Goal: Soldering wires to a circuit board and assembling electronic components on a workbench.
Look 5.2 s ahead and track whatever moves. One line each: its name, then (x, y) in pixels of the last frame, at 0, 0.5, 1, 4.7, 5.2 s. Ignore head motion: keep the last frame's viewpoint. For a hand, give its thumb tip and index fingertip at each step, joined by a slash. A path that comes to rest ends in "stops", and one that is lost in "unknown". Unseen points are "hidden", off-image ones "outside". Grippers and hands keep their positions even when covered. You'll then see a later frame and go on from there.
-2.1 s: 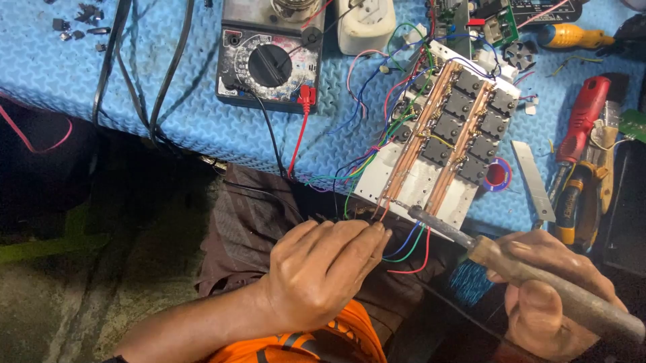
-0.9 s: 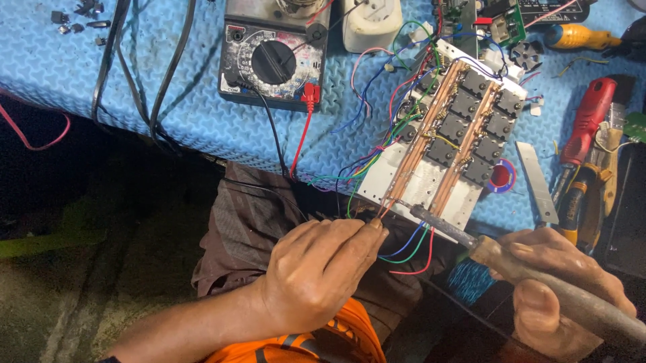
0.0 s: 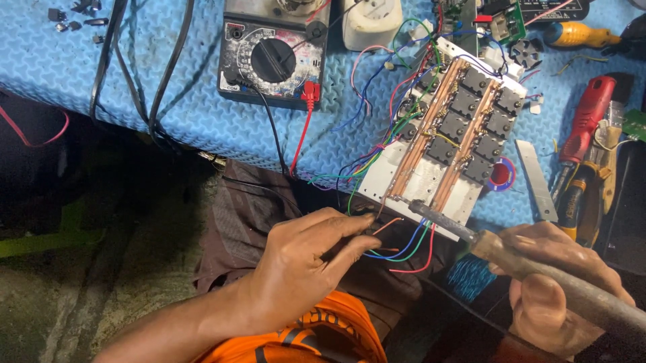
short orange wire: (385, 227) (378, 223) (377, 221) (226, 49) (226, 49)
left hand: (377, 242)/(369, 220) (375, 228)/(373, 221) (372, 227)/(369, 227) (80, 57)/(55, 28) (109, 59)/(76, 24)

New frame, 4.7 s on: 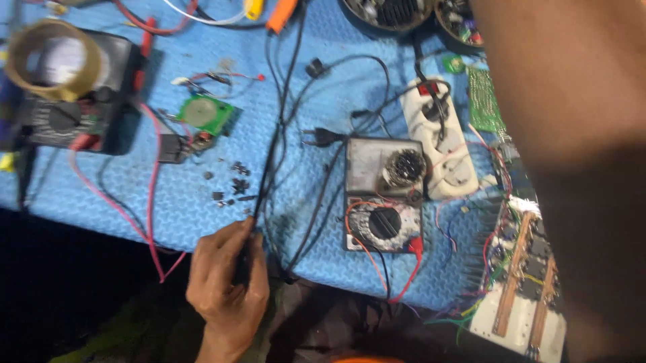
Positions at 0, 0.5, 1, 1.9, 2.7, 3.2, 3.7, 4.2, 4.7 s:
steel cutter blade: (601, 280) (601, 280) (601, 280) (608, 270) (595, 301) (584, 326) (567, 329) (529, 324) (514, 317)
left hand: (255, 237)/(248, 225) (269, 231)/(254, 214) (263, 285)/(257, 282) (484, 345)/(491, 334) (500, 336)/(502, 334) (500, 328)/(503, 324) (504, 329)/(508, 324) (497, 325)/(520, 305) (499, 326)/(516, 300)

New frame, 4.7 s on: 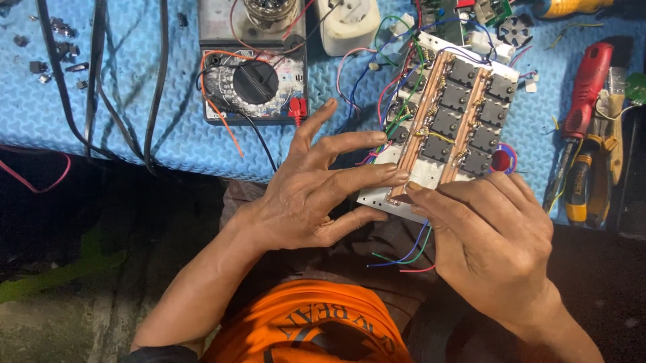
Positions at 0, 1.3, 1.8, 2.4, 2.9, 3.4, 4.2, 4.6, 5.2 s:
right hand: (434, 189)/(417, 194) (443, 190)/(408, 191) (445, 194)/(412, 196) (444, 193)/(411, 197) (440, 196)/(413, 198) (443, 194)/(431, 203) (434, 193)/(419, 202) stops

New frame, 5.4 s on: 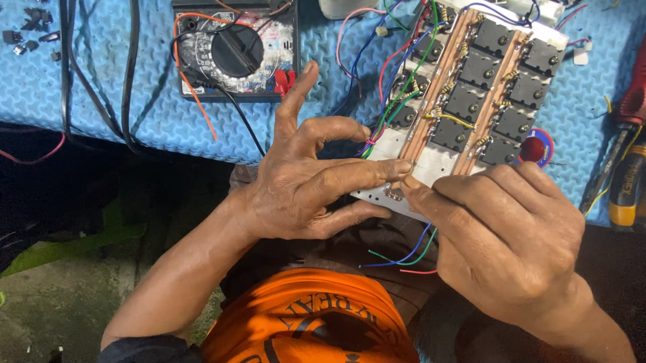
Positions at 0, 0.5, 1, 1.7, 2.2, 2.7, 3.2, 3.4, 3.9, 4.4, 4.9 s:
steel cutter blade: hidden hidden (409, 195) (411, 192) (401, 192) (401, 192) (402, 193) (402, 193) (416, 197) (415, 197) (429, 208)
right hand: (443, 191)/(413, 194) (447, 194)/(420, 199) (457, 197)/(423, 196) (449, 184)/(428, 196) (449, 184)/(419, 198) (449, 186)/(416, 195) (444, 187)/(415, 195) (450, 190)/(421, 198) (466, 185)/(429, 196) (474, 186)/(430, 197) (477, 200)/(445, 214)

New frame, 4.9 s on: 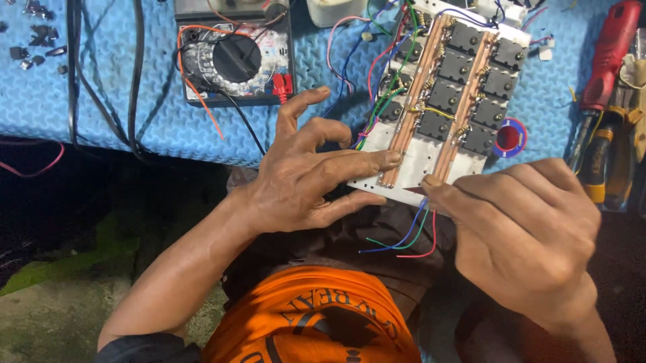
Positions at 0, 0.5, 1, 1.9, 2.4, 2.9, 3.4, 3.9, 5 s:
white transistor board with copper strips: (442, 103) (442, 103) (442, 103) (442, 103) (442, 103) (440, 132) (439, 141) (473, 121) (414, 160)
steel cutter blade: (418, 191) (407, 185) (407, 183) (403, 246) (401, 265) (393, 268) (406, 269) (494, 246) hidden
blue and red solder spool: (509, 138) (509, 138) (509, 138) (509, 138) (509, 138) (509, 138) (516, 153) (548, 170) (550, 120)
left hand: (385, 195)/(384, 161) (383, 193)/(388, 155) (384, 194)/(390, 154) (371, 218)/(395, 172) (362, 106)/(485, 191) (429, 112)/(492, 203) (364, 200)/(565, 142) (377, 220)/outside (381, 233)/(513, 140)
right hand: (459, 179)/(433, 194) (440, 174)/(418, 183) (444, 174)/(419, 184) (502, 275)/(504, 253) (408, 272)/(401, 260) (399, 276)/(391, 268) (405, 277)/(400, 266) (499, 267)/(517, 242) (633, 255)/(633, 239)

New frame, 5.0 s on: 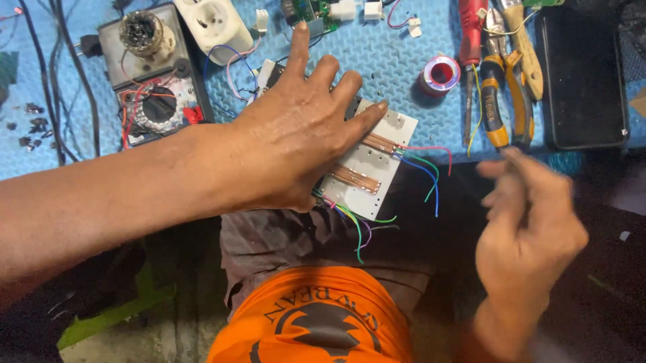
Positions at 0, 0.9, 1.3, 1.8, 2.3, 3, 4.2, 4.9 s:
white transistor board with copper strips: (333, 141) (320, 127) stops
steel cutter blade: hidden (424, 238) (395, 179) (391, 174) (390, 175) (390, 175) (412, 183) (394, 171)
left hand: (309, 209)/(385, 99) (342, 198)/(349, 164) (338, 183)/(363, 170) (357, 182)/(363, 168) (355, 179)/(363, 168) (353, 179)/(361, 168) (352, 177)/(362, 169) (358, 177)/(369, 163)
right hand: (517, 171)/(510, 156) (431, 226)/(428, 222) (408, 183)/(404, 175) (401, 180)/(399, 170) (402, 181)/(399, 170) (397, 187)/(399, 174) (416, 192)/(421, 176) (399, 182)/(401, 170)

